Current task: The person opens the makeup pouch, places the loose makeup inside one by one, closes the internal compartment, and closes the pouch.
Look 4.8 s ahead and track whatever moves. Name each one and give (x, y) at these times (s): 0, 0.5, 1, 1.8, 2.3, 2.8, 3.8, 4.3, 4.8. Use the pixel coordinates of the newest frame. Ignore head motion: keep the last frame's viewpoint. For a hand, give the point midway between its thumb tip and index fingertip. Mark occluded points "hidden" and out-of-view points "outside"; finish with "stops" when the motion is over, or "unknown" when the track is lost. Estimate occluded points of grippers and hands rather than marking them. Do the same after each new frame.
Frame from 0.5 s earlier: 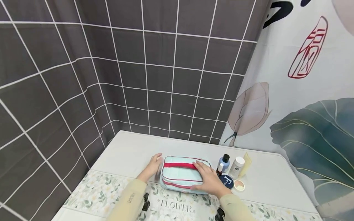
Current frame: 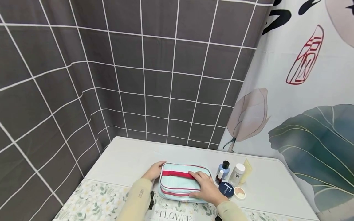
light blue makeup pouch with red trim: (185, 182) (185, 181) (186, 179) (187, 177) stops
left hand: (167, 165) (165, 167) (161, 173) (167, 191) (184, 194) (182, 196) (174, 178) (176, 182) (175, 190)
right hand: (190, 184) (191, 183) (191, 180) (192, 177) (191, 178) (194, 177) (195, 186) (189, 182) (186, 179)

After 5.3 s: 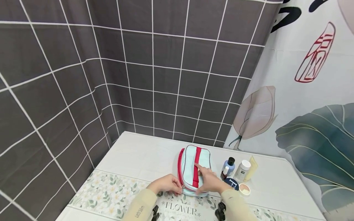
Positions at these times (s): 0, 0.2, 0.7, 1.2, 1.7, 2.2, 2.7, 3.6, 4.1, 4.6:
left hand: (184, 193) (183, 193) (183, 191) (184, 193) (190, 191) (198, 192) unknown
right hand: (196, 179) (208, 188) (203, 188) (203, 184) (198, 177) (199, 179) (208, 179) (203, 179) (204, 175) (211, 177)

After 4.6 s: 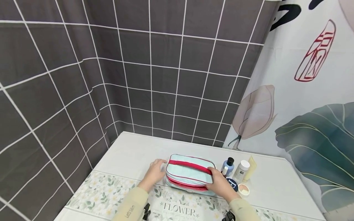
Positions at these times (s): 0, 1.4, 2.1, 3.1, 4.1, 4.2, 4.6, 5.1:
small brown bottle with white cap: (224, 173) (224, 173) (223, 173) (215, 166) (192, 155) (191, 155) (185, 155) (180, 160)
left hand: (169, 170) (176, 148) (175, 147) (176, 149) (178, 152) (177, 151) (175, 148) (175, 148)
right hand: (209, 177) (220, 154) (228, 170) (219, 164) (196, 154) (195, 154) (188, 154) (185, 157)

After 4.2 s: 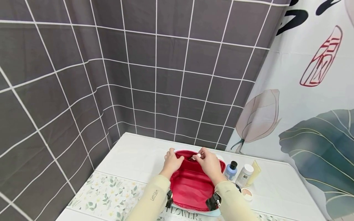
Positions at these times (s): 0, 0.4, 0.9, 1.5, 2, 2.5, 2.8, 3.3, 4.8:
small brown bottle with white cap: (195, 157) (188, 157) (183, 162) (179, 160) stops
round navy compact: (238, 188) (238, 188) (238, 188) (238, 188) (238, 188) (238, 188) (231, 190) (226, 180) (192, 160)
right hand: (199, 157) (192, 156) (188, 160) (187, 164) (206, 166) (237, 183) (233, 191) (226, 183) (196, 160)

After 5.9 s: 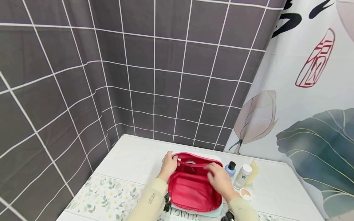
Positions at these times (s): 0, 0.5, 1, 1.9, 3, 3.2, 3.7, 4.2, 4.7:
small white blush compact: (245, 195) (245, 195) (241, 196) (198, 160) hidden hidden (208, 172) stops
clear bottle with white cap: (242, 177) (242, 177) (242, 177) (242, 177) (242, 177) (242, 177) (242, 177) (240, 178) (236, 182)
right hand: (210, 171) (251, 196) (242, 198) (202, 161) (207, 173) (207, 174) (230, 165) (245, 173) (242, 173)

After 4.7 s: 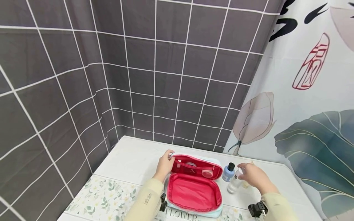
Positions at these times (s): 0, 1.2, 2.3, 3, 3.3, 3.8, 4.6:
clear bottle with white cap: (236, 182) (190, 180) (189, 184) stops
pale yellow tube: (250, 174) (250, 174) (250, 174) (232, 177) (221, 179) (190, 190) (186, 192)
right hand: (242, 174) (203, 183) (247, 157) unknown

